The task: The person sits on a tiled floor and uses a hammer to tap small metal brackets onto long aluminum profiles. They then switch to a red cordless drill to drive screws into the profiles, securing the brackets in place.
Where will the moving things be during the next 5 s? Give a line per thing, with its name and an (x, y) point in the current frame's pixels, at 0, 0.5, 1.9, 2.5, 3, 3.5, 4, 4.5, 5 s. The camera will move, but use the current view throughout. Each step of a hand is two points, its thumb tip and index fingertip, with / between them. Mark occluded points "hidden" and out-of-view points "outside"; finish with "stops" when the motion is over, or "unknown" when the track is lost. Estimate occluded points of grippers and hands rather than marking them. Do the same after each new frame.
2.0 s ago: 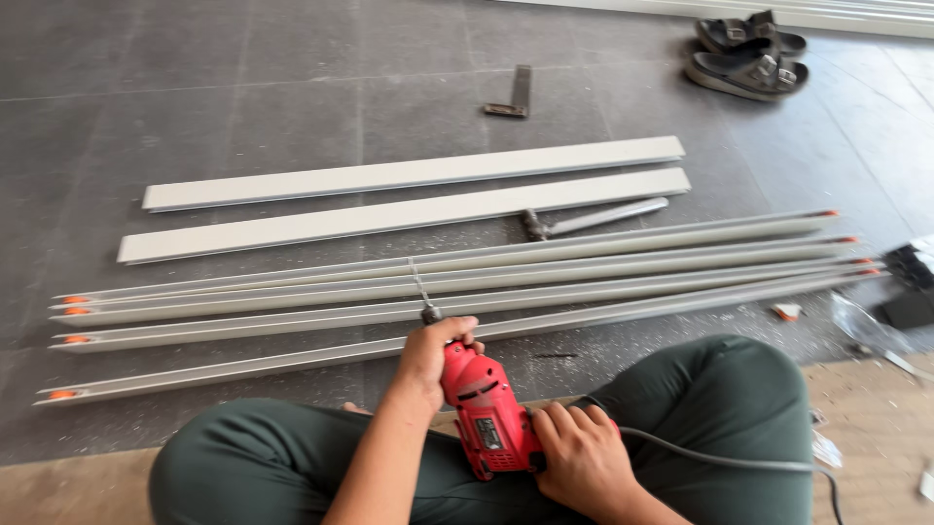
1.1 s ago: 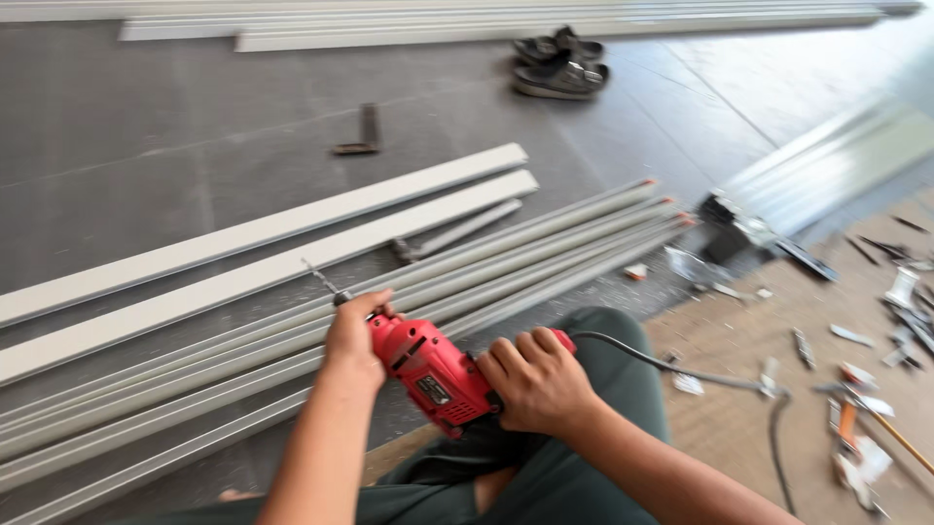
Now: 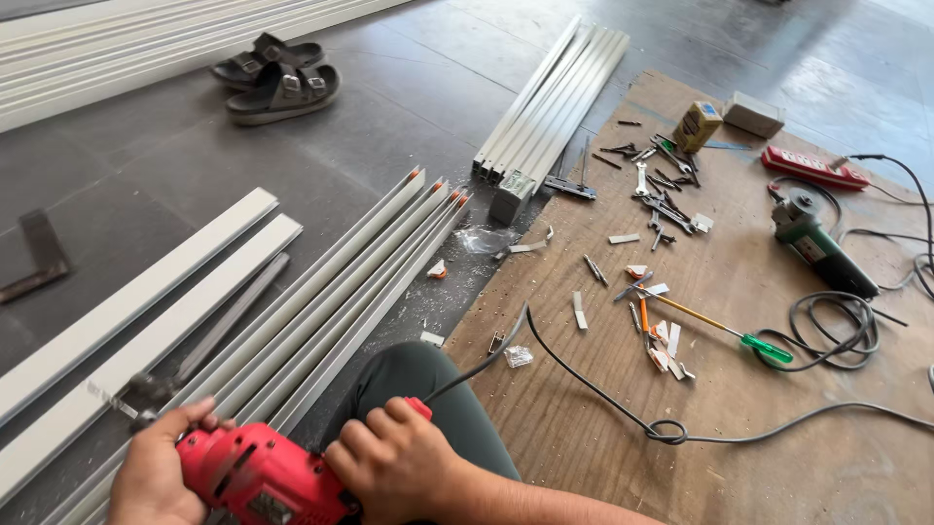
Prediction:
red electric drill: (263, 478) (280, 445) outside outside outside outside outside outside outside
small metal chuck key: (620, 150) (620, 150) outside outside outside outside outside outside outside
left hand: (201, 401)/(198, 414) (240, 391)/(247, 412) outside outside outside outside outside outside outside
right hand: (343, 497)/(353, 458) (603, 218)/(606, 205) (166, 491)/(156, 473) outside/(114, 515) (153, 517)/(137, 509) outside/(120, 521) outside outside (222, 438)/(217, 448)

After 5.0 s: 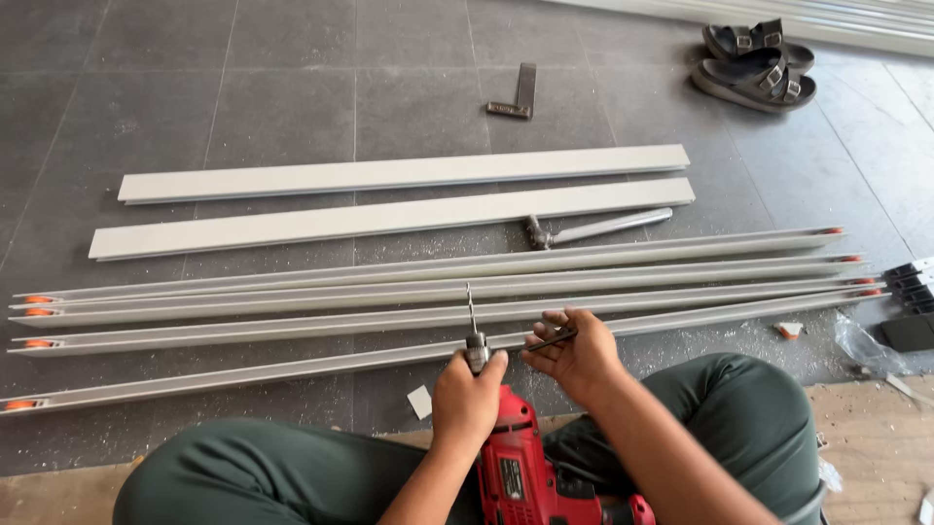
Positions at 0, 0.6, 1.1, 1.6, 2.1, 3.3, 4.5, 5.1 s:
red electric drill: (515, 459) (509, 442) (509, 442) (509, 446) (508, 452) (507, 445) (509, 461) (511, 446)
small metal chuck key: (553, 337) (531, 343) (510, 349) (491, 334) (480, 343) (514, 331) hidden (501, 334)
left hand: (500, 359)/(486, 372) (495, 348)/(480, 347) (493, 356)/(502, 344) (492, 357)/(500, 348) (472, 353)/(494, 354) (493, 349)/(464, 345) (481, 364)/(482, 350) (472, 347)/(490, 334)
right hand: (560, 314)/(544, 317) (543, 367)/(537, 341) (520, 348)/(523, 337) (502, 340)/(488, 325) (484, 340)/(479, 332) (518, 331)/(514, 321) (468, 356)/(462, 345) (504, 329)/(504, 325)

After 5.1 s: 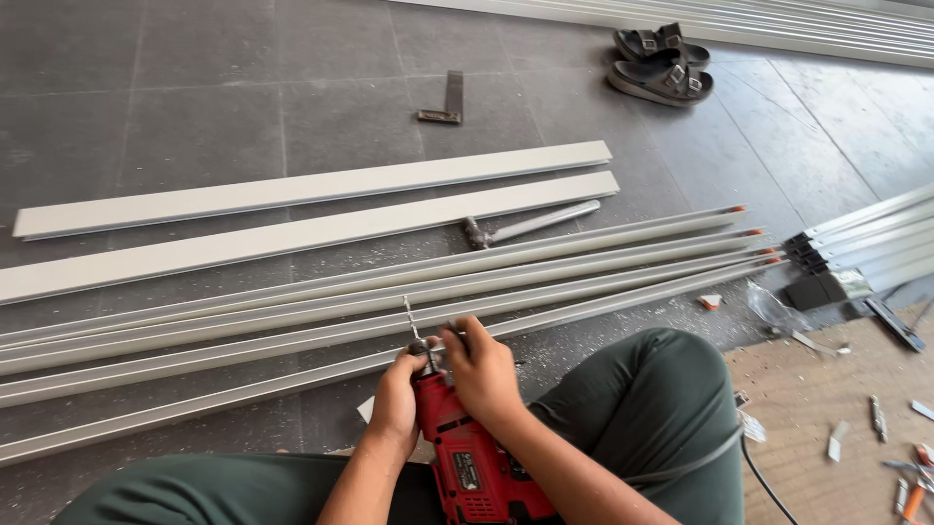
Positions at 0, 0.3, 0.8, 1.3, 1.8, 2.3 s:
small metal chuck key: (445, 338) (466, 320) (419, 345) hidden hidden hidden
left hand: (419, 354)/(437, 340) (433, 349)/(444, 342) (434, 365)/(430, 347) (435, 356)/(431, 341) (429, 365)/(428, 349) (414, 365)/(436, 362)
right hand: (447, 334)/(449, 330) (464, 325)/(458, 310) (424, 351)/(416, 337) (437, 355)/(406, 341) (427, 361)/(408, 351) (424, 371)/(420, 358)

